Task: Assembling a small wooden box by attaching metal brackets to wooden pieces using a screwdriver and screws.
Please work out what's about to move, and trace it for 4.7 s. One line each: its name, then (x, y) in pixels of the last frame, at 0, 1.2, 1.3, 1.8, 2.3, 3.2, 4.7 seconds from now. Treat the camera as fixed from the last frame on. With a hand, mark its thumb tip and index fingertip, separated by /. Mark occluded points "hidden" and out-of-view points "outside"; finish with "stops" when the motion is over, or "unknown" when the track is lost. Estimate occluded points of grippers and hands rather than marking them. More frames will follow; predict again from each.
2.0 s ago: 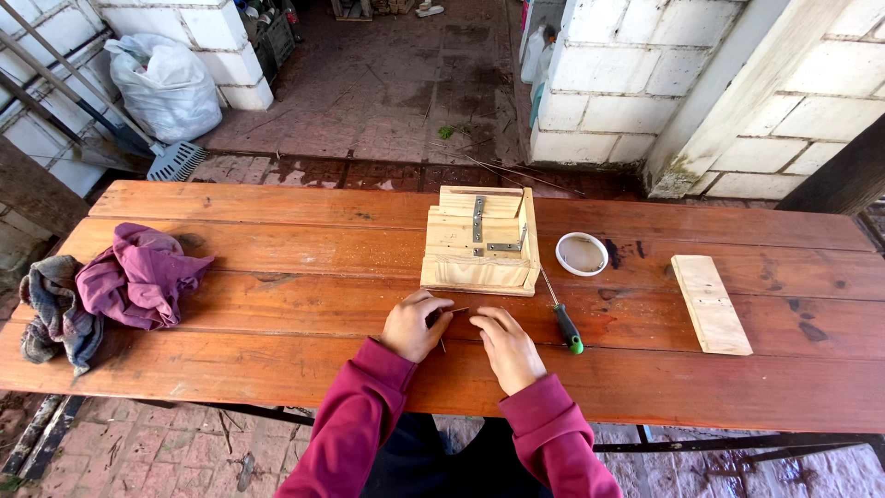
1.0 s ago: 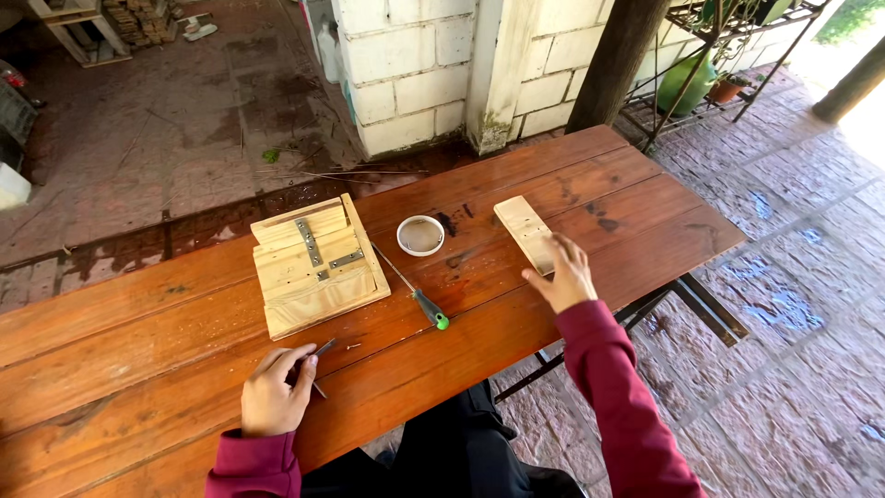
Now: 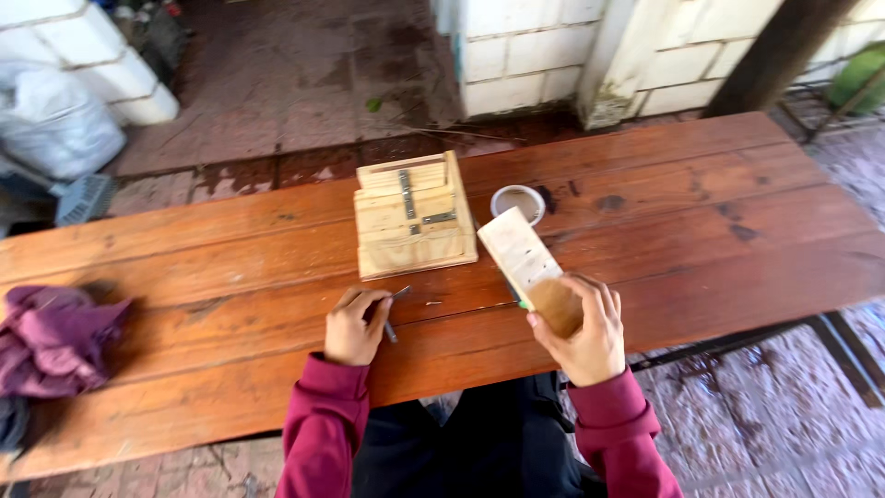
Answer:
small rectangular wooden board: (532, 273) (390, 322) (390, 322) (390, 322) (390, 322) (390, 322) (400, 305)
metal L-bracket: (389, 303) (368, 302) (371, 303) (377, 311) (374, 314) (381, 319) (404, 304)
small metal screw: (433, 303) hidden hidden hidden hidden (399, 298) (401, 284)
left hand: (389, 297)/(391, 295) (366, 314)/(378, 303) (377, 322)/(380, 306) (382, 316)/(374, 316) (383, 320)/(378, 312) (380, 327)/(375, 326) (408, 318)/(405, 313)
right hand: (532, 317)/(561, 278) (442, 304)/(431, 297) (441, 301)/(431, 296) (432, 303)/(434, 299) (435, 300)/(430, 291) (405, 298)/(402, 293) (403, 280)/(398, 277)

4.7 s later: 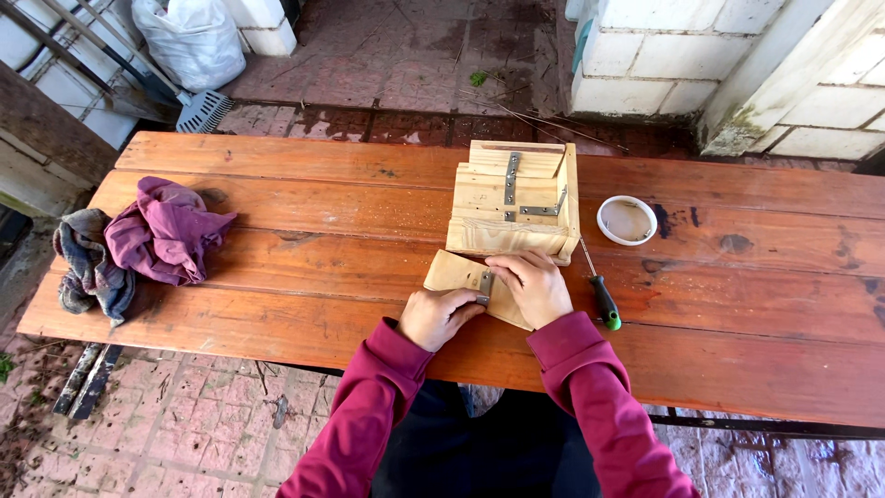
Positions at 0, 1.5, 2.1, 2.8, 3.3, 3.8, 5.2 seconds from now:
screwdriver with black and green handle: (600, 288) (600, 288) (600, 288) (600, 288) (597, 284) (718, 266) (505, 215)
right hand: (492, 266)/(487, 262) (486, 275)/(485, 269) (483, 275)/(484, 267) (489, 273)/(483, 267) (576, 282)/(593, 259) (762, 275)/(791, 245) (503, 215)/(493, 166)

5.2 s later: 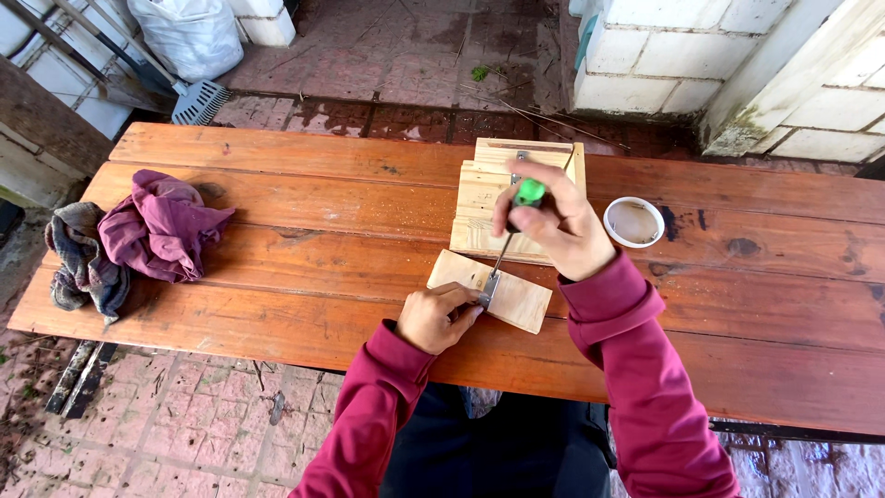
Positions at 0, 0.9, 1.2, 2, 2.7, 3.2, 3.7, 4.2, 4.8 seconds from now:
screwdriver with black and green handle: (517, 217) (508, 228) (505, 237) (509, 232) (509, 232) (510, 224) (502, 225) (503, 222) (503, 218)
right hand: (514, 216)/(505, 166) (517, 211)/(498, 199) (486, 204)/(502, 193) (492, 216)/(516, 200) (501, 191)/(463, 174) (503, 189)/(472, 189) (491, 201)/(490, 174) (494, 196)/(494, 167) (504, 182)/(483, 167)

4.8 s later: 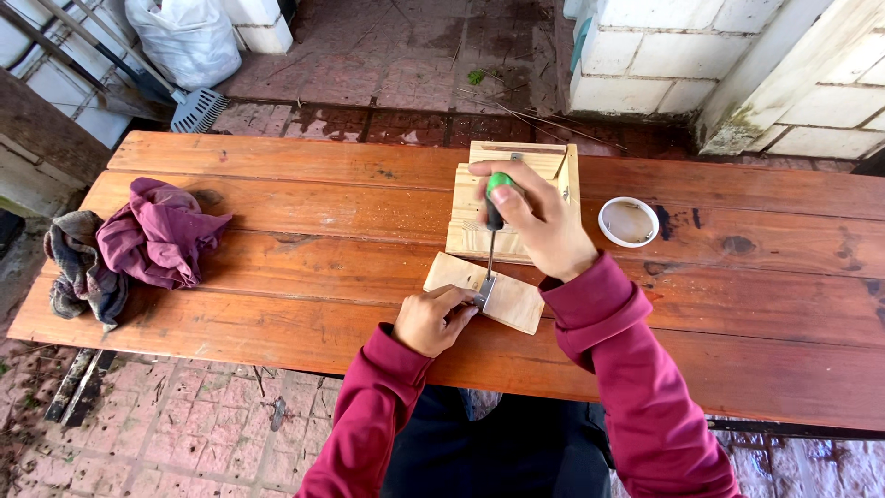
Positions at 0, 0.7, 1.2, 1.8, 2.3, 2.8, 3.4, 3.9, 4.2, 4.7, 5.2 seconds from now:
screwdriver with black and green handle: (494, 221) (509, 215) (498, 230) (492, 233) (493, 229) (501, 238) (501, 218) (524, 237) (606, 261) (660, 351) (611, 330)
right hand: (493, 186)/(474, 171) (508, 174)/(493, 155) (494, 202)/(477, 176) (469, 196)/(516, 196) (466, 208)/(509, 196) (491, 215)/(489, 219) (514, 165)/(488, 185) (522, 186)/(527, 192) (637, 227)/(622, 221) (664, 366)/(685, 370) (608, 321)/(614, 316)

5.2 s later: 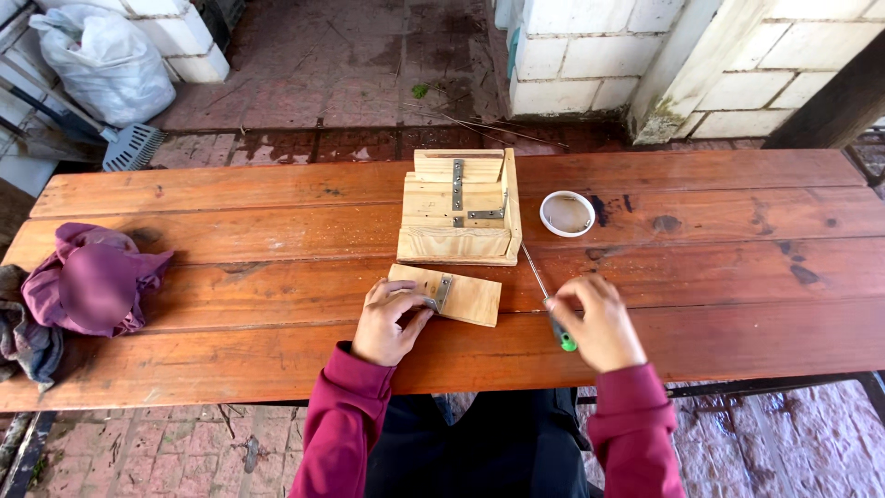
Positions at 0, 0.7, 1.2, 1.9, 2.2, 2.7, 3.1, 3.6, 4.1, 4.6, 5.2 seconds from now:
screwdriver with black and green handle: (553, 311) (533, 265) stops
small metal screw: hidden hidden hidden hidden (516, 260) (439, 294) stops
left hand: (428, 310)/(426, 305) (430, 309)/(427, 303) (430, 309)/(427, 303) (430, 310)/(430, 305) (436, 310)/(434, 305) (437, 310)/(436, 307) (437, 311)/(438, 305) (435, 312)/(437, 302) (432, 315)/(440, 299) (433, 317)/(435, 288) (433, 316)/(435, 285)
right hand: (556, 305)/(562, 300) (574, 207)/(569, 196) (572, 210)/(576, 205) (574, 194)/(570, 187) (489, 248)/(485, 249) (441, 294)/(440, 283) stops

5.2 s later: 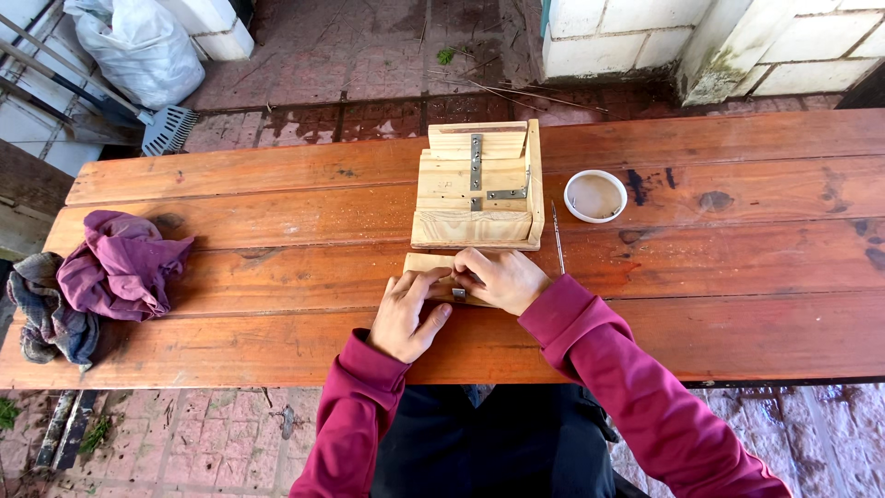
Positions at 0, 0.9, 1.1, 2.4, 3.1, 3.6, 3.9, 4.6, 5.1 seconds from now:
screwdriver with black and green handle: (560, 252) (560, 252) (560, 252) (560, 252) (560, 252) (560, 252) (560, 252) (560, 252) (576, 287)
left hand: (448, 306)/(450, 273) (450, 302)/(451, 277) (451, 300)/(452, 281) (450, 299)/(452, 291) stops
right hand: (461, 277)/(462, 268) (461, 290)/(455, 275) (463, 291)/(457, 276) (462, 289)/(461, 282) (467, 292)/(460, 286) (470, 286)/(460, 277) (462, 293)/(459, 281) (512, 292)/(512, 265) (596, 294)/(608, 276)

